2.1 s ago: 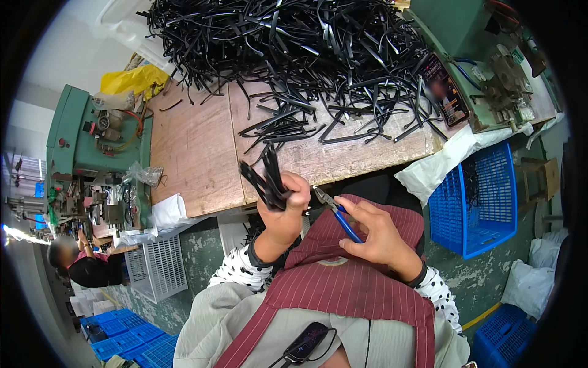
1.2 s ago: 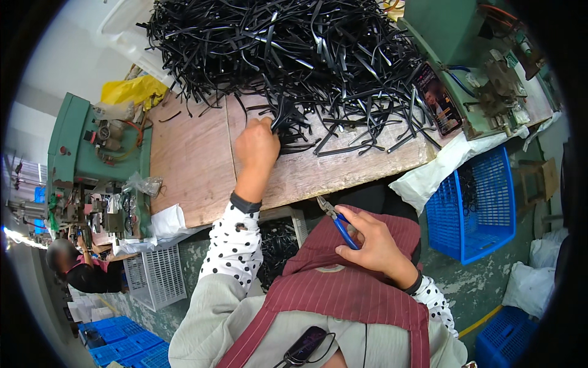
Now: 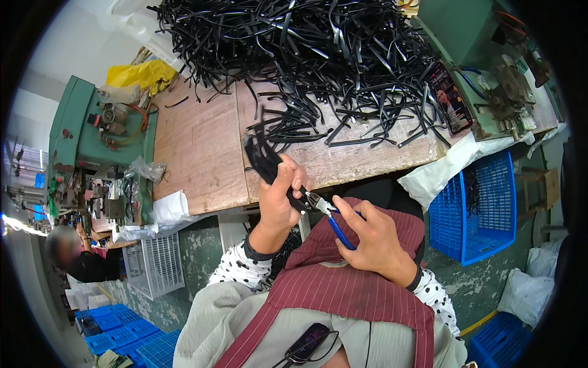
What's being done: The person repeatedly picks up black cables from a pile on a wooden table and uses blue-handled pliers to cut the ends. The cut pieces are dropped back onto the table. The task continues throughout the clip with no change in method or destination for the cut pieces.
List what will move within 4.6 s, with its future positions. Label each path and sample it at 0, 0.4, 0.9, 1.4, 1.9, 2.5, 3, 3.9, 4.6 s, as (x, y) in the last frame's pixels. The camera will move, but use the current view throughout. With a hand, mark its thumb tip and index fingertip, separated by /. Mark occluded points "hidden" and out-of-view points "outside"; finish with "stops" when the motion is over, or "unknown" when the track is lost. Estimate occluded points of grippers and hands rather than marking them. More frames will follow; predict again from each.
blue-handled pliers: (332, 214) (332, 216) (342, 212) (342, 210) (340, 210) (334, 213) (333, 217) (340, 214) (349, 209)
thick bunch of black plastic strips: (273, 171) (273, 198) (287, 142) (277, 107) (254, 155) (280, 159) (283, 162) (277, 173) (305, 132)
left hand: (279, 163)/(290, 169) (302, 192)/(297, 186) (282, 155)/(284, 138) (280, 117)/(280, 110) (276, 146)/(271, 140) (297, 161)/(301, 153) (286, 166)/(302, 164) (307, 183)/(299, 170) (297, 145)/(296, 133)
right hand: (341, 239)/(335, 197) (338, 249)/(334, 201) (341, 242)/(342, 198) (341, 241)/(345, 194) (340, 241)/(343, 195) (345, 237)/(341, 194) (344, 240)/(337, 198) (344, 246)/(340, 200) (345, 242)/(350, 194)

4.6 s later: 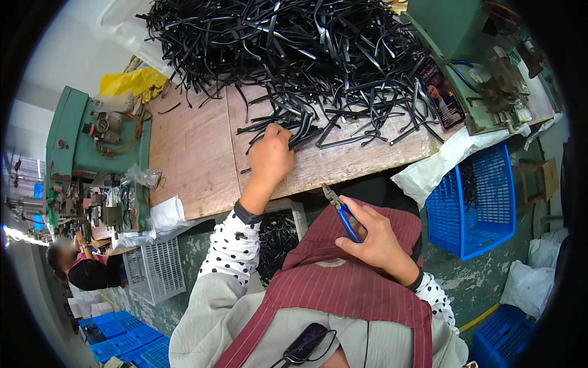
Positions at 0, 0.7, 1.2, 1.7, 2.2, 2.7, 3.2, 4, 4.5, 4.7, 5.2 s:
blue-handled pliers: (342, 210) (326, 215) (325, 220) (327, 219) (327, 222) (319, 228) (335, 223) (332, 223) (332, 222) (330, 221) (325, 218)
thick bunch of black plastic strips: (296, 134) (279, 161) (283, 170) (262, 194) (266, 184) (234, 255) hidden hidden hidden hidden hidden
small bunch of black plastic strips: hidden hidden hidden hidden hidden hidden hidden (298, 143) (285, 153) (310, 172) (285, 174)
left hand: (289, 147)/(287, 135) (270, 153)/(290, 168) (270, 164)/(292, 178) (271, 208)/(284, 192) (263, 181)/(281, 183) (231, 260)/(229, 245) (276, 102)/(288, 89) (271, 146)/(279, 136) (284, 152)/(288, 138) (305, 169)/(304, 164) (267, 153)/(287, 169)
right hand: (339, 243)/(342, 195) (337, 236)/(330, 196) (340, 241)/(328, 201) (334, 253)/(329, 203) (333, 251)/(326, 207) (324, 256)/(319, 215) (335, 254)/(335, 209) (333, 255)/(333, 210) (331, 253)/(333, 209) (331, 253)/(332, 209) (339, 241)/(330, 200)

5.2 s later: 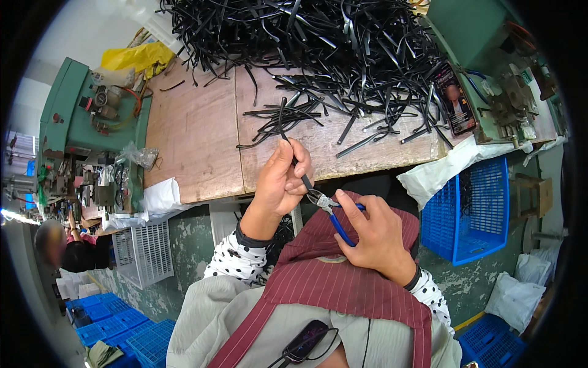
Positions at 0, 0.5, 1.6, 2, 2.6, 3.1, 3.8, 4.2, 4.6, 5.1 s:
small bunch of black plastic strips: (295, 162) (293, 165) (272, 118) (278, 112) (297, 149) (265, 146) (270, 173) (277, 132) (303, 113) (283, 137)
left hand: (278, 139)/(298, 157) (277, 141)/(294, 160) (276, 115)/(274, 106) (281, 113)/(280, 102) (293, 136)/(306, 155) (263, 139)/(286, 151) (284, 179)/(301, 174) (283, 127)/(283, 121) (296, 120)/(306, 110) (296, 140)/(286, 123)

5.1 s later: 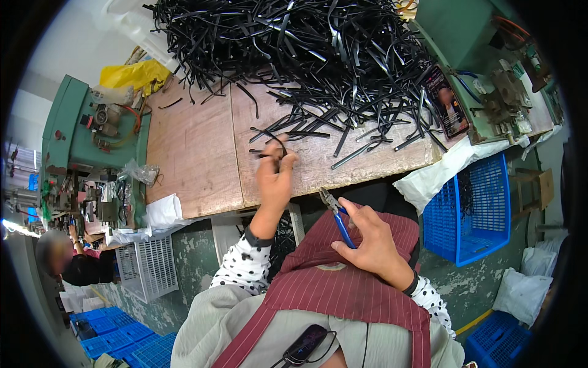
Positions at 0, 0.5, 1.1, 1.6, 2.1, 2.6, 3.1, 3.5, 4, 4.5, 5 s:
blue-handled pliers: (337, 213) (329, 217) (328, 217) (334, 216) (341, 213) (336, 213) (331, 214) (332, 216) (343, 215) (340, 214) (328, 222)
small bunch of black plastic strips: (279, 152) (285, 162) (264, 186) (282, 174) (270, 148) (280, 158) (269, 175) (281, 203) (312, 120) (278, 149) (285, 160)
left hand: (292, 154)/(282, 138) (291, 148)/(304, 169) (271, 176)/(291, 184) (291, 161)/(303, 166) (283, 139)/(282, 133) (290, 146)/(305, 161) (280, 159)/(294, 170) (293, 192)/(298, 190) (323, 118)/(307, 121) (289, 137)/(298, 139) (286, 151)/(300, 161)

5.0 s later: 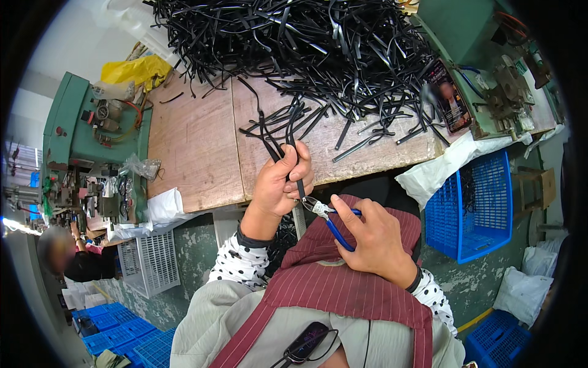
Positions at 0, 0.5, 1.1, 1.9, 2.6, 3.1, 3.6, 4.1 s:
blue-handled pliers: (329, 216) (333, 213) (341, 208) (340, 207) (330, 212) (328, 215) (330, 211) (340, 207)
small bunch of black plastic strips: (285, 153) (276, 199) (310, 123) (274, 151) (285, 153) (289, 155) (267, 193) (276, 147)
left hand: (286, 144)/(300, 154) (291, 194)/(294, 183) (304, 133)/(304, 119) (286, 145)/(293, 138) (291, 147)/(303, 165) (294, 150)/(304, 168) (287, 188)/(293, 183) (288, 144)/(290, 139)
right hand: (341, 236)/(335, 198) (337, 245)/(335, 197) (340, 237)/(344, 193) (341, 234)/(345, 190) (343, 236)/(338, 193) (343, 234)/(333, 196) (334, 244)/(332, 197) (340, 237)/(341, 193)

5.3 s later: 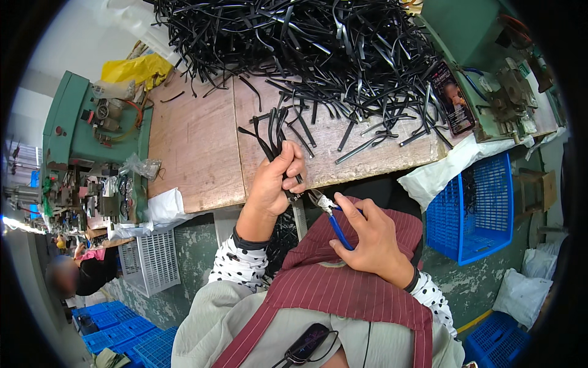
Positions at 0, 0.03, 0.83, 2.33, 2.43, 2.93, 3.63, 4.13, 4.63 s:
small bunch of black plastic strips: (278, 152) (278, 152) (265, 181) (268, 157) (273, 158) (278, 161) (264, 179) (269, 110) (261, 135)
left hand: (283, 140)/(297, 152) (285, 141)/(298, 155) (275, 170)/(292, 176) (278, 148)/(286, 159) (283, 151)/(293, 164) (283, 156)/(292, 170) (281, 169)/(287, 170) (263, 120)/(259, 114) (272, 128)/(278, 130)

